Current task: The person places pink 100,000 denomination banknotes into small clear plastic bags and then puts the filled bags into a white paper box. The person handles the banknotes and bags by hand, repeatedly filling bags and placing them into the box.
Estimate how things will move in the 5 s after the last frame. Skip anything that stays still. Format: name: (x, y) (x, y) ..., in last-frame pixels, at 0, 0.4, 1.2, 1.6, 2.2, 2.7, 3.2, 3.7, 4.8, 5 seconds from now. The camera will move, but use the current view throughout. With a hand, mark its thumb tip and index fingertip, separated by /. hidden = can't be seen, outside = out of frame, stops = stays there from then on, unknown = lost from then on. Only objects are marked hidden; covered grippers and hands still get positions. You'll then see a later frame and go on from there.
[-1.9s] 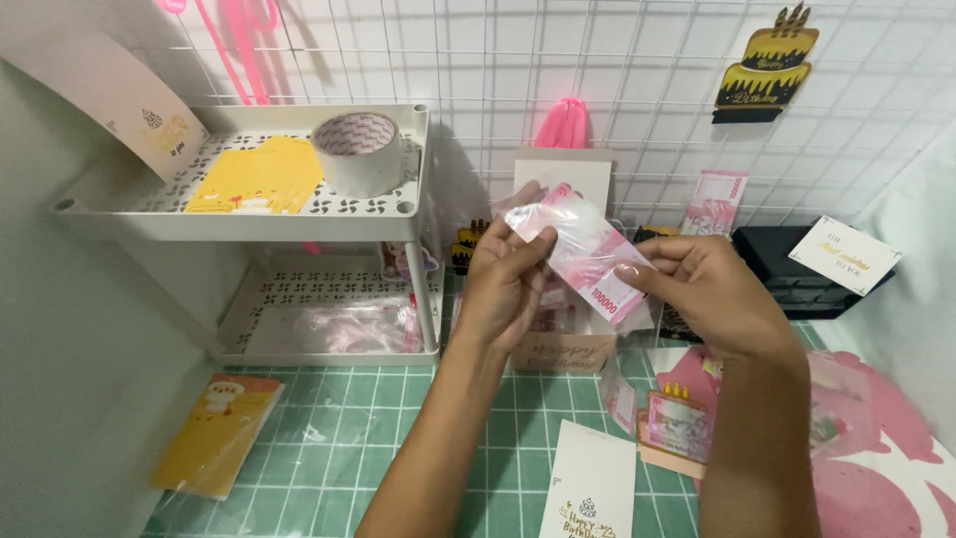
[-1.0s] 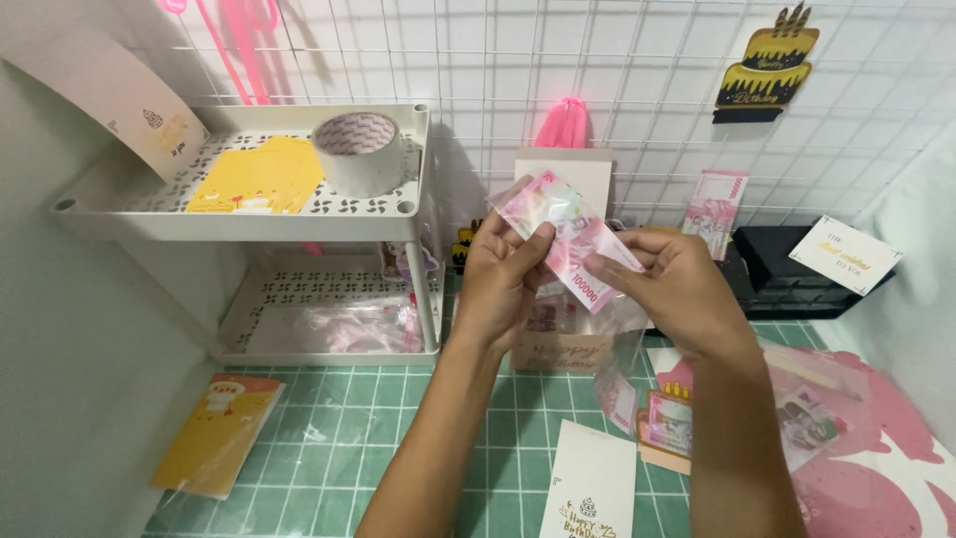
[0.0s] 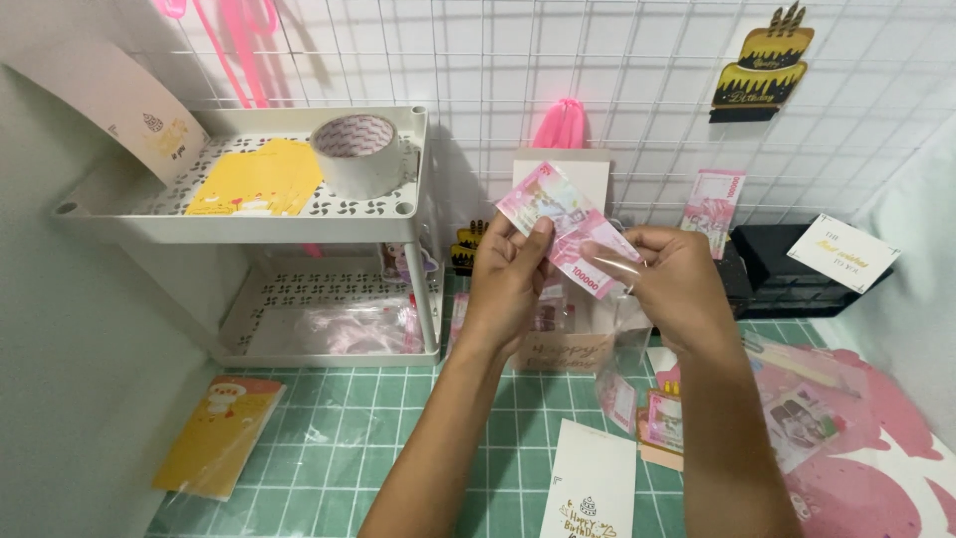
clear plastic bag strip with banknotes: (580, 245) (576, 252) (586, 321) (589, 321) (621, 323) (631, 336) (626, 344) (622, 334) (577, 348) (572, 343)
pink 100,000 banknote: (798, 421) (798, 421) (798, 421) (798, 421) (798, 421) (798, 421) (798, 421) (752, 415) (667, 403) (631, 403)
left hand: (545, 225)/(545, 210) (540, 229)/(545, 211) (593, 329)/(587, 324) (574, 276)/(579, 284) (589, 295)/(597, 287) (594, 299)/(571, 188) (599, 278)/(589, 212) (564, 244)/(566, 232) (553, 238)/(556, 226) (556, 241)/(561, 228)
right hand: (595, 257)/(606, 256) (629, 293)/(614, 222) (592, 278)/(589, 250) (609, 318)/(604, 235) (616, 319)/(621, 246) (650, 354)/(626, 326) (751, 251)/(759, 230) (739, 394)/(705, 370) (655, 450)/(644, 373) (604, 443)/(598, 358)

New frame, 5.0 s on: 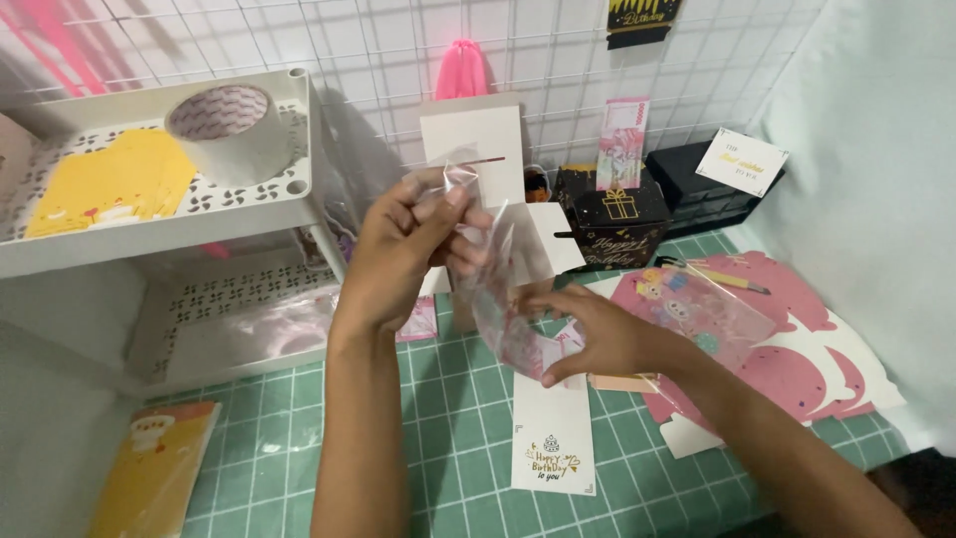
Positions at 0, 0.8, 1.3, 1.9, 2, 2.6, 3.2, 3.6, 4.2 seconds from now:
clear plastic bag strip with banknotes: (490, 299) (412, 331) (400, 340) (413, 333) (413, 329) (414, 328) (429, 334) (436, 317) (453, 302)
pink 100,000 banknote: hidden hidden hidden hidden hidden hidden hidden (514, 324) (572, 195)
pink 100,000 banknote: (565, 347) (560, 427) stops
left hand: (453, 194)/(461, 180) (398, 209)/(414, 199) (393, 217)/(412, 206) (405, 218)/(420, 206) (403, 216)/(419, 205) (397, 215)/(415, 204) (391, 208)/(402, 187) (395, 199)/(401, 174) (458, 238)/(446, 160)
right hand: (543, 391)/(529, 309) (416, 358)/(395, 353) (420, 332)/(421, 332) (401, 342)/(412, 345) (393, 344)/(413, 349) (415, 359)/(406, 356) (449, 378)/(475, 375) (528, 328)/(531, 305) (618, 167)/(614, 155)

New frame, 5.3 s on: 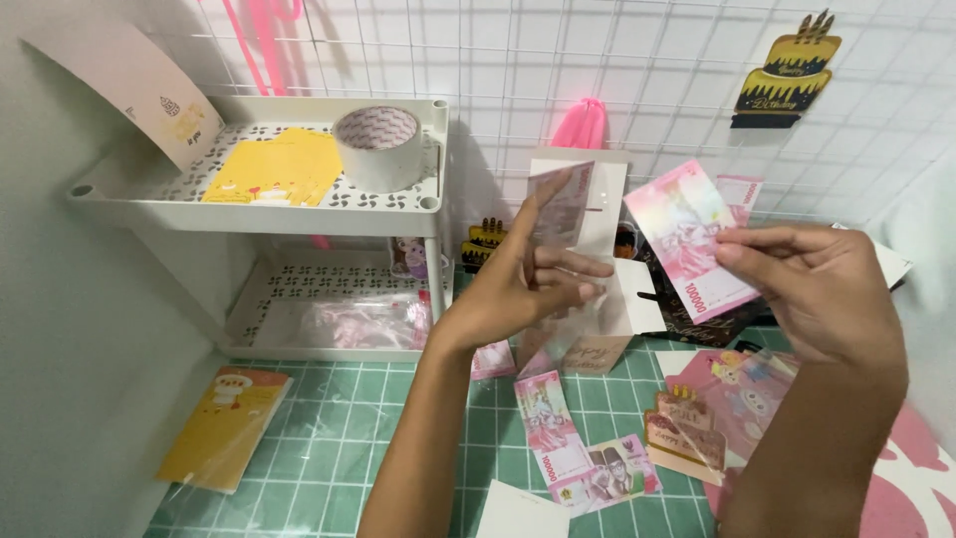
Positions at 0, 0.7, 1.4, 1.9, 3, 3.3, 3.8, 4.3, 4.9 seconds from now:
clear plastic bag strip with banknotes: (556, 332) (575, 333) (587, 340) (598, 335) (586, 310) (582, 319) (599, 323) (591, 338) (587, 334)
pink 100,000 banknote: (690, 242) (676, 280) (665, 366) (664, 359) (688, 322) (673, 326) (670, 349) (657, 329) (658, 317)
left hand: (583, 296)/(570, 172) (587, 308)/(563, 187) (598, 299)/(559, 172) (597, 320)/(545, 176) (587, 263)/(599, 254) (608, 275)/(618, 238) (601, 289)/(619, 226) (615, 272)/(621, 225) (612, 268)/(618, 222)
right hand: (735, 255)/(728, 238) (694, 284)/(691, 229) (653, 352)/(642, 342) (671, 340)/(639, 331) (685, 317)/(680, 279) (678, 303)/(670, 293) (657, 317)/(687, 285) (653, 293)/(685, 270) (652, 274)/(678, 258)

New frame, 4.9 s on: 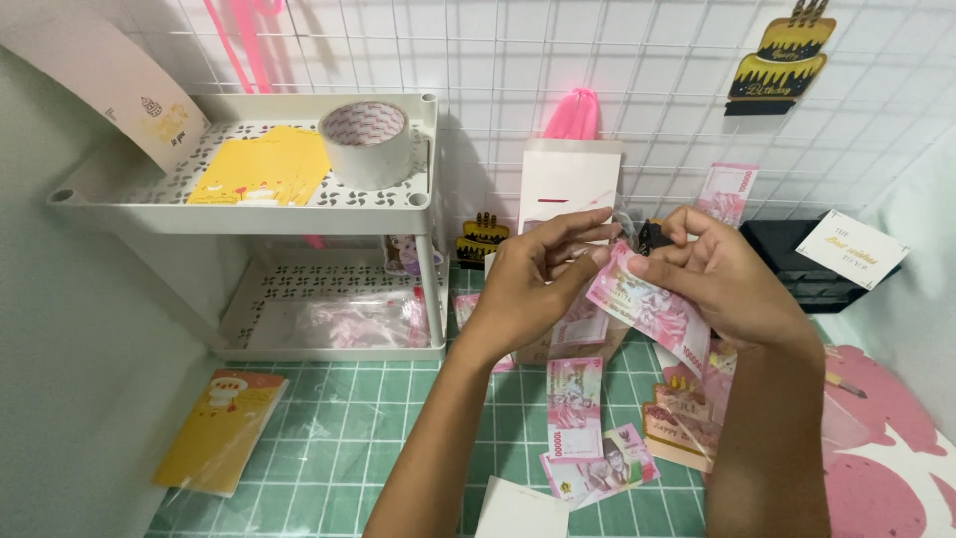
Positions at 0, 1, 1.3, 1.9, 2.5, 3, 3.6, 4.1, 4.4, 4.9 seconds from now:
pink 100,000 banknote: (651, 309) (639, 304) (638, 303) (637, 305) (633, 300) (626, 308) (614, 307) (616, 311) (618, 308) (619, 302)
left hand: (602, 261)/(609, 213) (572, 281)/(603, 209) (582, 284)/(599, 207) (586, 288)/(608, 207) (588, 269)/(607, 197) (587, 263)/(598, 194) (585, 253)/(573, 185) (589, 255)/(587, 194) (578, 244)/(584, 194) (579, 247)/(603, 224)
right hand: (645, 265)/(670, 248) (619, 266)/(668, 239) (620, 266)/(666, 238) (604, 261)/(646, 222) (597, 253)/(619, 217) (598, 257)/(603, 231) (597, 255)/(602, 244) (588, 268)/(608, 258) (603, 250)/(608, 253) (608, 241)/(607, 252)

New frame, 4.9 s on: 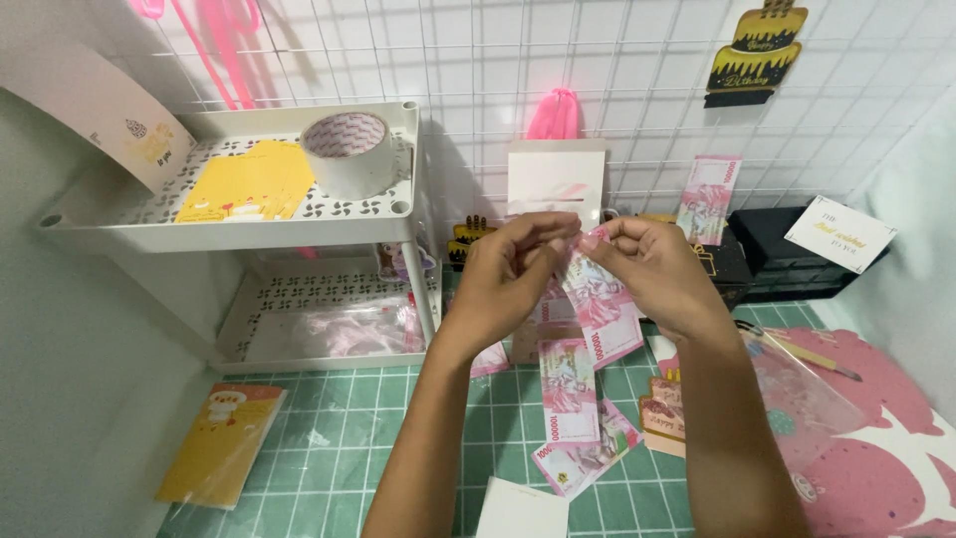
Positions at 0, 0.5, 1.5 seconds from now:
pink 100,000 banknote: (599, 300) (597, 303) (580, 293)
left hand: (554, 248)/(576, 224) (556, 266)/(559, 199) (550, 253)/(537, 190)
right hand: (585, 241)/(585, 252) (577, 257)/(580, 248) (579, 262)/(583, 232)

